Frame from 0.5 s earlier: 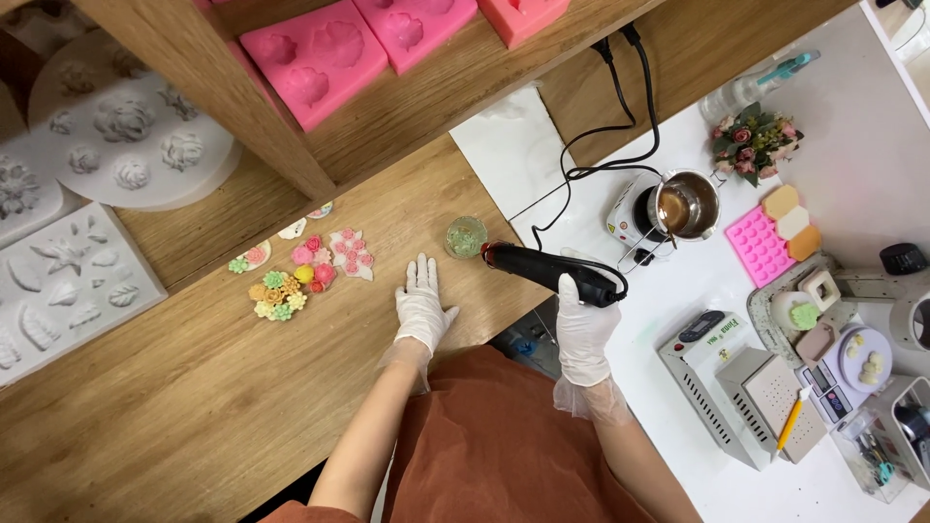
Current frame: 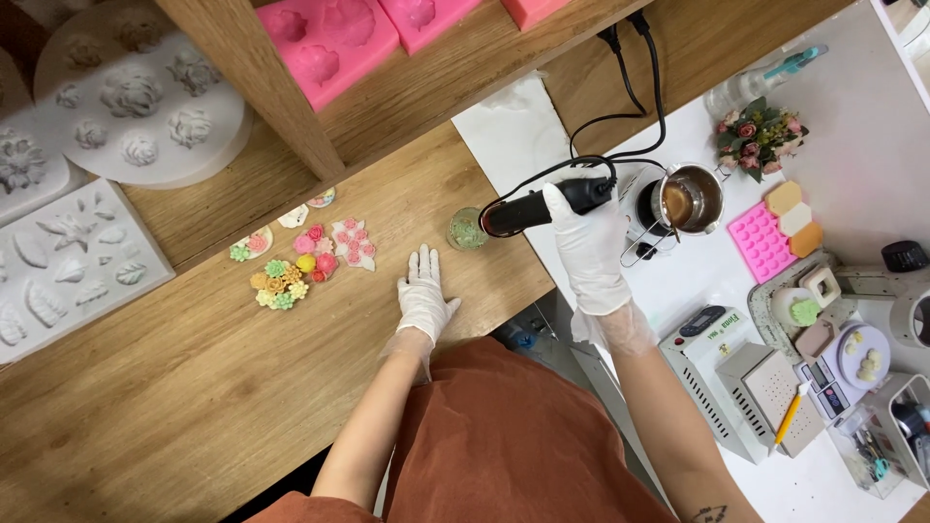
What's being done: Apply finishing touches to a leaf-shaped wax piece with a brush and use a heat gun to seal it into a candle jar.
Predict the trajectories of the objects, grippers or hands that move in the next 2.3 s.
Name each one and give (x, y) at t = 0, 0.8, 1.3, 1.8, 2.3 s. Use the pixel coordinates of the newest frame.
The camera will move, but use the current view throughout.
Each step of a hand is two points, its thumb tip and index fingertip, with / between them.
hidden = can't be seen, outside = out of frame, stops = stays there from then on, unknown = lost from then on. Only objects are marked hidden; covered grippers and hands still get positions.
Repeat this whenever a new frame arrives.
black heat gun: (543, 206) (529, 203) (519, 201) (513, 200) (506, 195)
right hand: (545, 190)/(561, 183) (519, 184)/(545, 176) (507, 187)/(530, 172) (493, 197)/(522, 162) (481, 196)/(509, 158)

